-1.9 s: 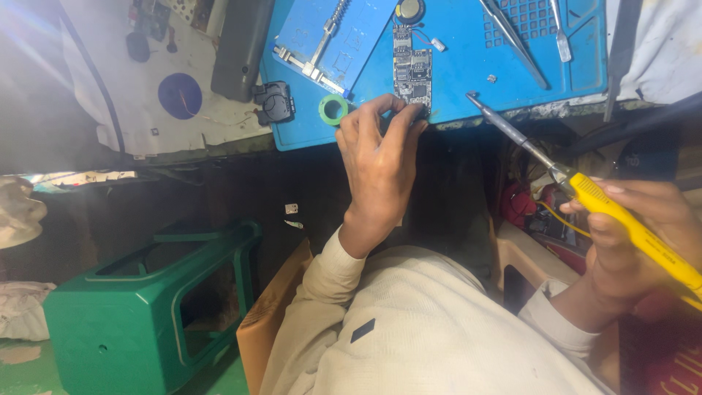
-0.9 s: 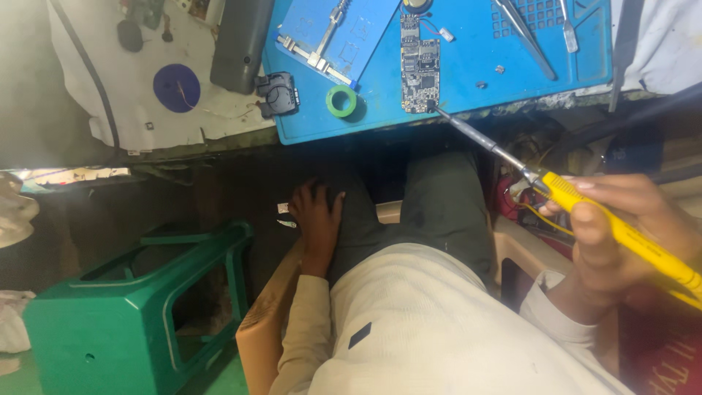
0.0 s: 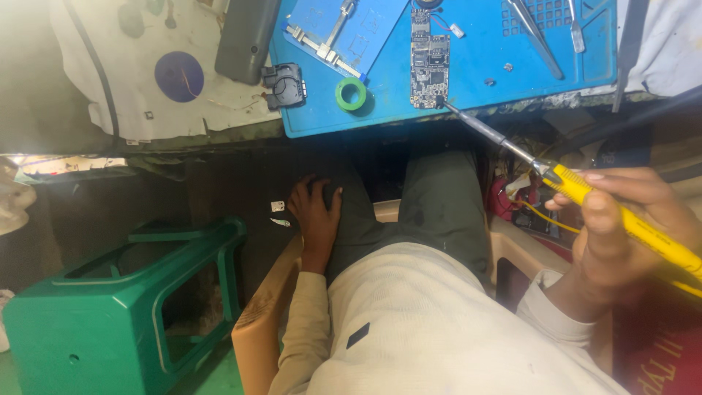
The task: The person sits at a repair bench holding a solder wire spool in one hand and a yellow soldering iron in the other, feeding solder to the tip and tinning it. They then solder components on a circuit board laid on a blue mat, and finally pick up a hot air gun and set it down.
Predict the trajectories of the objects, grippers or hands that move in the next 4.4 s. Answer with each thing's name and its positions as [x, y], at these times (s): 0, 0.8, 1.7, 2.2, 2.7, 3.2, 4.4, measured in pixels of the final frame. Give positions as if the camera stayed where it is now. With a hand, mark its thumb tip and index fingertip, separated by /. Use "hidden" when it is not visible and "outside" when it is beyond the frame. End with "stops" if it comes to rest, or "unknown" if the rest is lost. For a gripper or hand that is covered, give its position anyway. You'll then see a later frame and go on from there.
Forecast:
yellow soldering iron: [575, 187] [582, 165] [588, 163] [598, 166] [615, 176] [576, 157] outside
left hand: [342, 187]/[328, 177] [342, 188]/[327, 180] [342, 189]/[329, 180] [341, 189]/[328, 178] [341, 187]/[328, 177] [343, 182]/[328, 172] [294, 79]/[310, 74]
right hand: [604, 202]/[599, 189] [617, 173]/[609, 167] [620, 160]/[615, 161] [638, 179]/[631, 183] [650, 196]/[640, 192] [630, 178]/[604, 159] outside

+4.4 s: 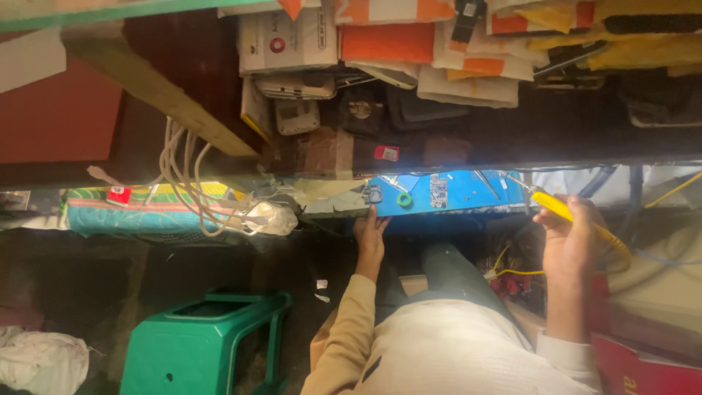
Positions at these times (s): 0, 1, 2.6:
yellow soldering iron: [554, 205] [512, 267] [583, 263]
left hand: [372, 194]/[376, 192] [396, 249]/[396, 259] [428, 214]/[441, 201]
right hand: [575, 203]/[569, 198] [532, 283]/[528, 262] [592, 261]/[583, 254]

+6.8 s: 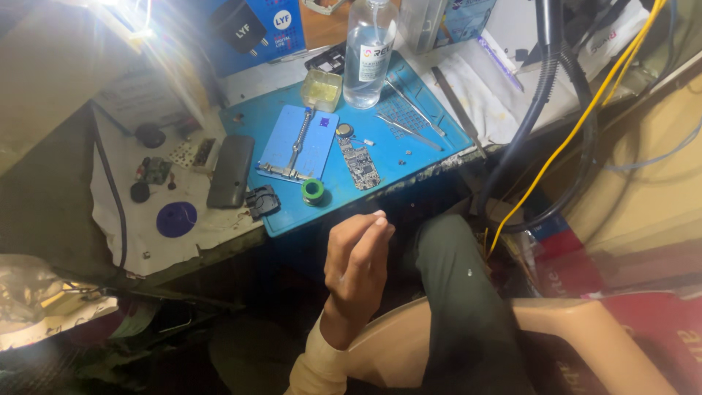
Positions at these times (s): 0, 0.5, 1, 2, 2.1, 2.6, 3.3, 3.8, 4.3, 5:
black hot air gun with metal nozzle: [548, 20] [548, 20] [548, 20] [548, 20] [548, 20] [548, 20] [548, 20] [548, 20] [555, 3] [477, 183]
left hand: [388, 224]/[382, 217] [381, 233]/[375, 231] [389, 220]/[388, 212] [403, 215]/[399, 203] [423, 226]/[413, 209] [385, 341]/[376, 321] [319, 337]/[282, 331] [372, 289]/[342, 262] [350, 299]/[332, 278] [480, 257]/[482, 236]

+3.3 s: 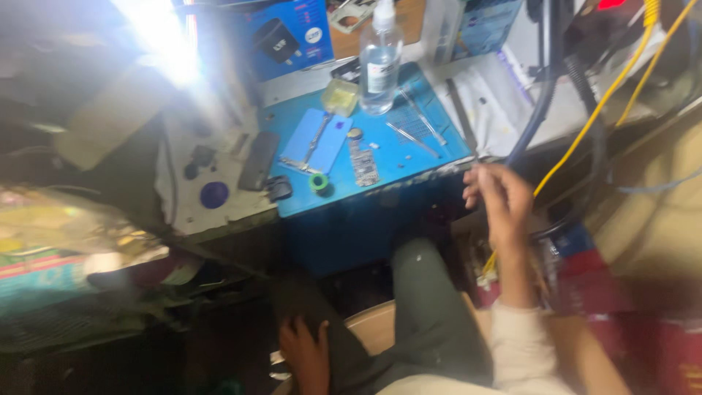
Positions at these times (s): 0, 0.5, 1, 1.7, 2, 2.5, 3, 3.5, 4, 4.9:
black hot air gun with metal nozzle: [551, 27] [551, 27] [563, 28] [454, 191] [438, 205] [481, 226] [468, 221] [399, 204] [392, 201] [549, 166]
left hand: [325, 313]/[295, 303] [378, 280]/[354, 251] [356, 285]/[344, 265] [467, 260]/[474, 242] [470, 266]/[468, 259] [514, 315]/[513, 309] [478, 304]/[487, 288] [351, 296]/[342, 286] stops
right hand: [483, 163]/[475, 162] [524, 112]/[560, 84] [561, 84]/[581, 77] [473, 270]/[494, 249] [484, 278]/[505, 262] [538, 292]/[548, 279] [598, 312]/[587, 297] [504, 270]/[503, 262] [497, 267]/[497, 259] [645, 251]/[627, 225]

